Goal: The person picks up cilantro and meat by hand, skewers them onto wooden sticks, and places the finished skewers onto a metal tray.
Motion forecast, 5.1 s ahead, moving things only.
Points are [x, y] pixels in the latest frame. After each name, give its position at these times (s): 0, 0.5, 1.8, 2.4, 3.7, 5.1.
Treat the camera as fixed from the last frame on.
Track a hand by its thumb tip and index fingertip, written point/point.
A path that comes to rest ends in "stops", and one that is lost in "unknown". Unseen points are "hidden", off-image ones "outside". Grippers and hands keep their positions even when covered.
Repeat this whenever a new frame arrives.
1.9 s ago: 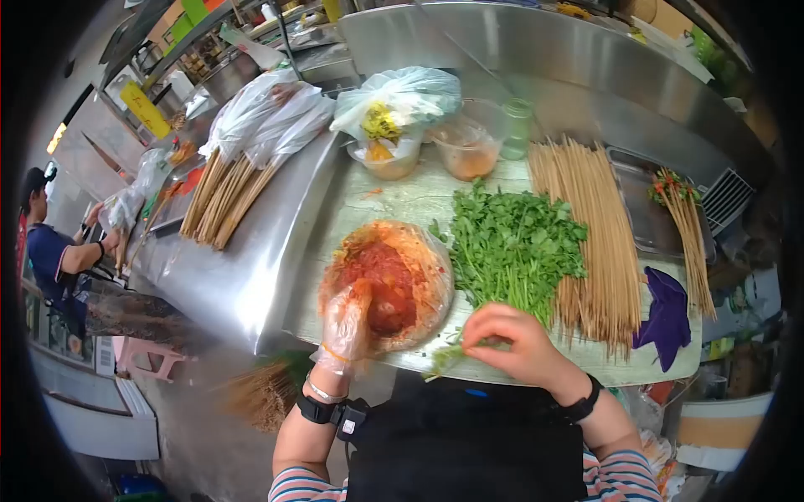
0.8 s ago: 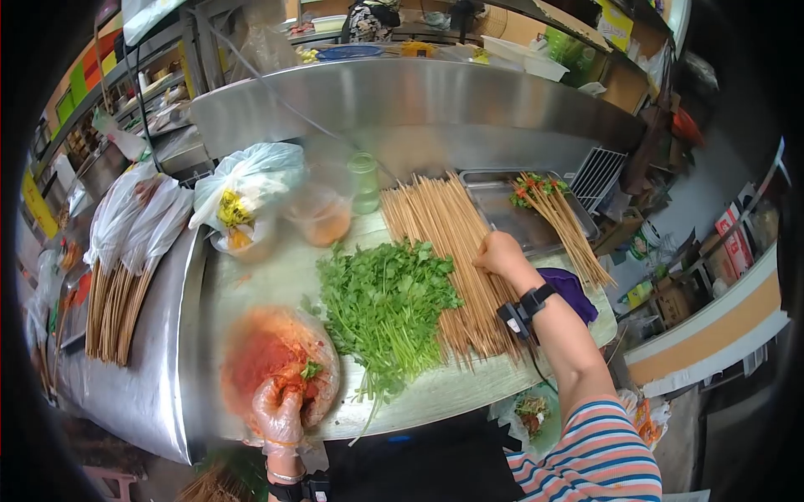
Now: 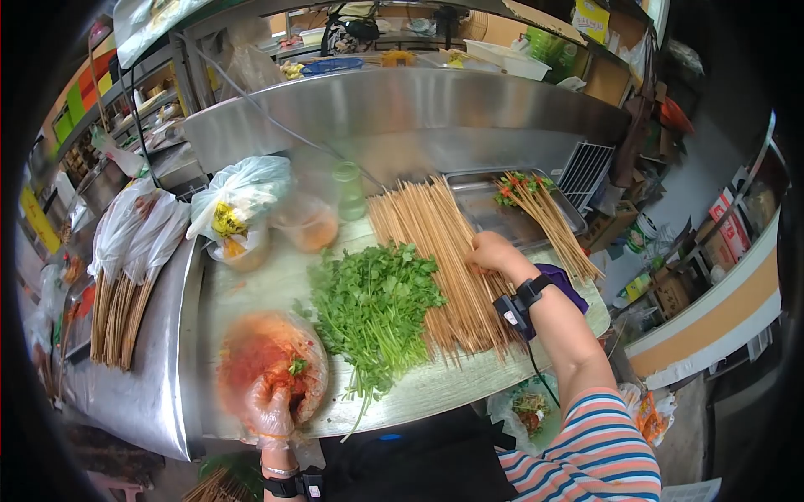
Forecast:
pair of wooden skewers: hidden [386, 300] [401, 317] [400, 318] [406, 384] [370, 356]
cilantro sprig: [297, 366] [274, 354] [302, 372] [300, 370] [273, 365] [242, 365]
piece of marinated meat: [284, 374] [269, 368] [293, 383] [291, 382] [280, 379] [245, 372]
left hand: [282, 388]/[284, 370] [263, 375]/[260, 358] [298, 388]/[295, 370] [296, 392]/[291, 370] [259, 376]/[265, 361] [231, 370]/[234, 355]
right hand: [470, 255]/[480, 262] [393, 283]/[386, 287] [351, 328]/[344, 345] [353, 327]/[346, 344] [336, 382]/[327, 382] [381, 361]/[368, 359]

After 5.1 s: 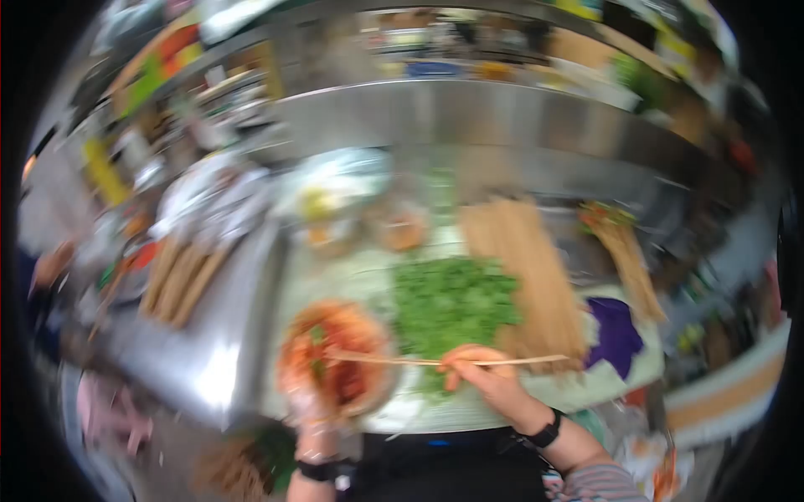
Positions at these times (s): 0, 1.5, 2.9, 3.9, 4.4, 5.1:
cilantro sprig: hidden [448, 333] [465, 279] [389, 379] [392, 393] [434, 390]
left hand: [302, 351]/[307, 337] [329, 363]/[324, 344] [329, 365]/[328, 349] [372, 372]/[378, 365] [394, 400]/[393, 387] [337, 374]/[328, 368]
right hand: [459, 368]/[446, 364] [443, 337]/[455, 328] [460, 298]/[458, 300] [403, 386]/[404, 373] [408, 387]/[408, 381] [449, 386]/[453, 379]

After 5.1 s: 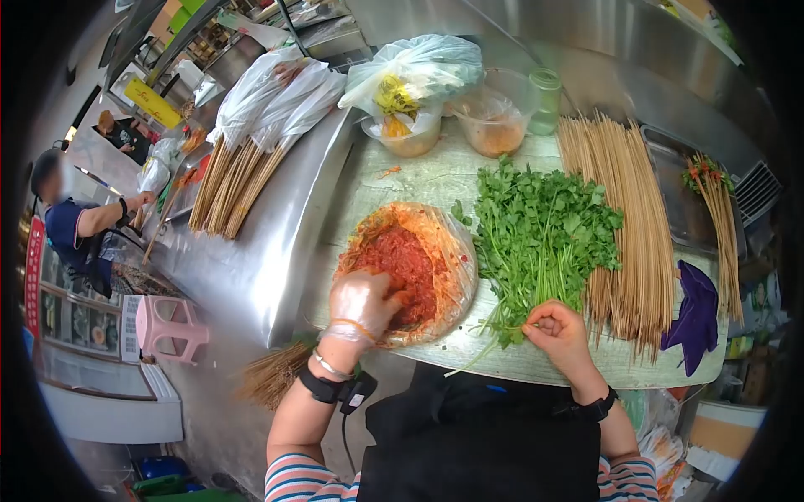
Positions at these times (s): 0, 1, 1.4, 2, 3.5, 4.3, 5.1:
pair of wooden skewers: hidden hidden hidden hidden hidden [672, 200] [533, 298]
cilantro sprig: [509, 333] [507, 331] [510, 330] [511, 331] [432, 295] [434, 286] [385, 272]
piece of marinated meat: hidden hidden hidden [359, 276] [420, 292] [422, 285] [379, 279]
left hand: [401, 297]/[391, 288] [344, 275]/[346, 270] [374, 296]/[377, 291] [356, 272]/[362, 265] [416, 300]/[421, 278] [420, 294]/[422, 277] [374, 274]/[372, 256]
right hand: [526, 331]/[532, 324] [526, 330]/[532, 324] [528, 331]/[533, 325] [526, 329]/[532, 325] [615, 230]/[617, 220] [666, 218]/[665, 221] [542, 295]/[533, 289]

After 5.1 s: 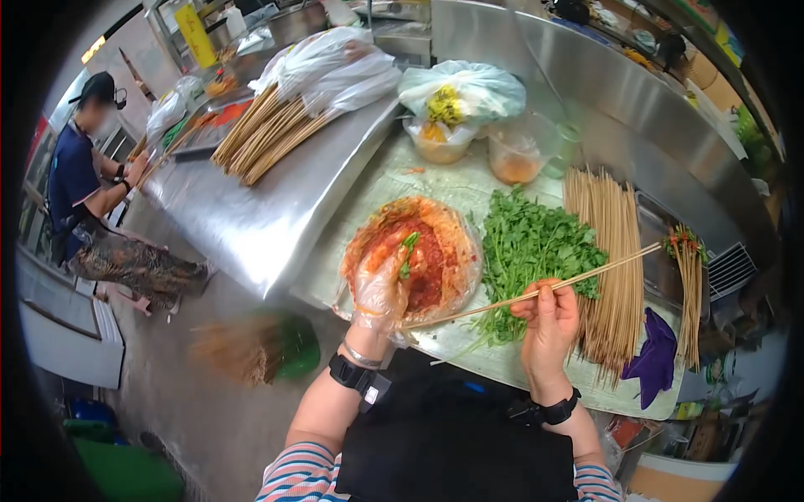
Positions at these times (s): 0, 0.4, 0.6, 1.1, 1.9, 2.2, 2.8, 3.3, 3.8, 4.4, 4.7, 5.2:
pair of wooden skewers: [540, 292] [552, 343] [605, 306] hidden hidden hidden hidden hidden hidden hidden [621, 304] [566, 274]
cilantro sprig: [408, 251] [414, 251] [419, 252] [426, 257] [430, 259] [431, 259] [434, 261] [438, 264] [436, 263] [436, 263] [448, 278] [447, 300]
piece of marinated meat: [401, 256] [406, 256] [410, 256] [416, 257] [420, 260] [421, 261] [423, 260] [428, 262] [426, 262] [426, 261] [439, 272] [437, 293]
left hand: [399, 250]/[399, 234] [405, 252]/[405, 234] [409, 255]/[409, 237] [415, 260]/[418, 241] [421, 263]/[424, 245] [421, 263]/[425, 243] [422, 265]/[427, 246] [426, 268]/[432, 250] [426, 267]/[431, 247] [424, 267]/[428, 250] [440, 278]/[447, 261] [434, 300]/[442, 286]
right hand: [548, 290]/[540, 286] [494, 338]/[487, 338] [619, 297]/[618, 302] [715, 346]/[713, 349] [690, 343]/[688, 344] [688, 341]/[686, 341] [682, 331]/[678, 330] [680, 321]/[676, 319] [683, 314]/[678, 311] [693, 316]/[686, 312] [651, 301]/[642, 296] [563, 260]/[543, 269]

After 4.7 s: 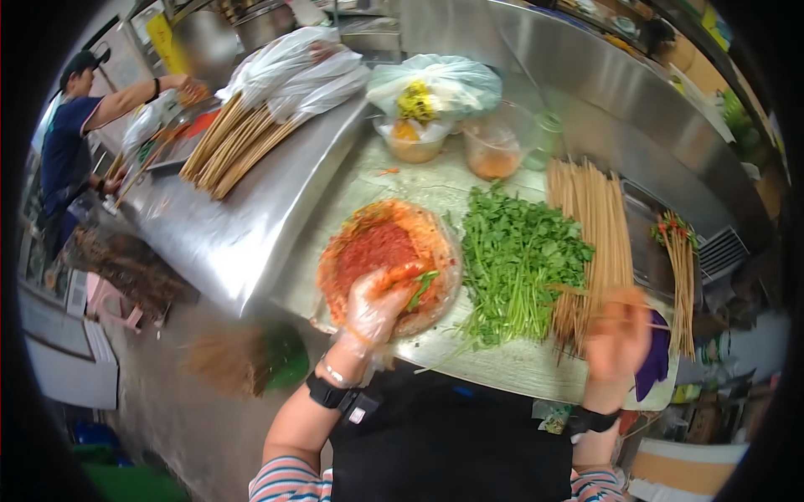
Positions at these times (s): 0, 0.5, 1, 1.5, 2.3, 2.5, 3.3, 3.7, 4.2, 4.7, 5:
pair of wooden skewers: [609, 309] [548, 279] [575, 292] [575, 294] [578, 292] [574, 320] [530, 396] [534, 311] [696, 284] hidden hidden
cilantro sprig: [422, 286] [422, 310] [428, 297] [430, 301] [418, 289] [410, 279] [407, 275] [387, 255] [694, 215] hidden hidden
piece of marinated meat: [412, 281] [412, 303] [417, 302] [420, 306] [420, 298] [414, 289] [405, 281] [383, 260] [694, 221] hidden hidden
left hand: [414, 288]/[420, 269] [408, 311]/[417, 296] [420, 308]/[426, 289] [426, 309]/[430, 292] [405, 286]/[417, 272] [397, 274]/[407, 259] [393, 274]/[399, 256] [353, 249]/[353, 231] [376, 263]/[374, 241] [372, 265]/[369, 244] [381, 268]/[381, 249]
right hand: [642, 304]/[632, 299] [544, 263]/[522, 275] [553, 274]/[531, 286] [549, 276]/[527, 286] [554, 274]/[532, 282] [536, 300]/[516, 305] [444, 326]/[445, 314] [531, 311]/[514, 306] [708, 279]/[704, 267] [615, 259]/[613, 252] [524, 266]/[533, 264]

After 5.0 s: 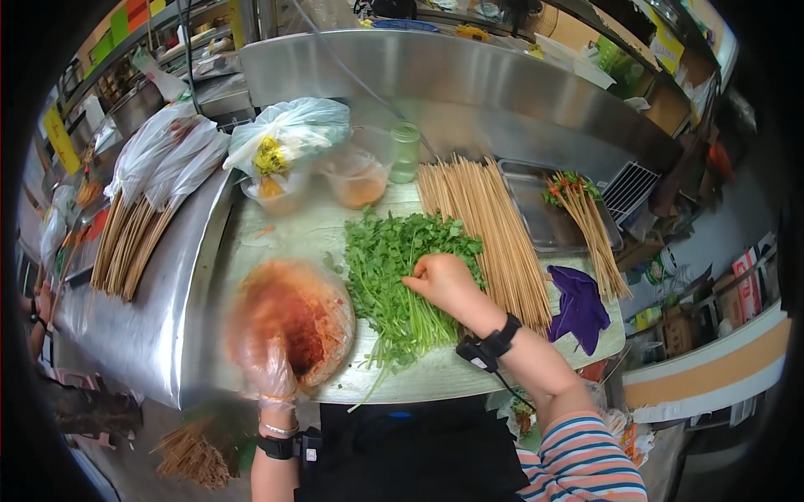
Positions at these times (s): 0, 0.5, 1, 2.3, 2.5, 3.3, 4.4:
cilantro sprig: [410, 276] [434, 238] [452, 225] [339, 342] [336, 348] [376, 379] [390, 375]
left hand: [275, 328]/[269, 312] [272, 331]/[267, 314] [277, 332]/[271, 316] [321, 348]/[325, 335] [316, 350]/[318, 339] [288, 364]/[290, 354] [262, 305]/[267, 305]
right hand: [410, 281]/[421, 276] [431, 246]/[426, 242] [457, 221]/[448, 216] [371, 325]/[363, 313] [370, 333]/[356, 310] [384, 377]/[382, 371] [398, 373]/[398, 369]

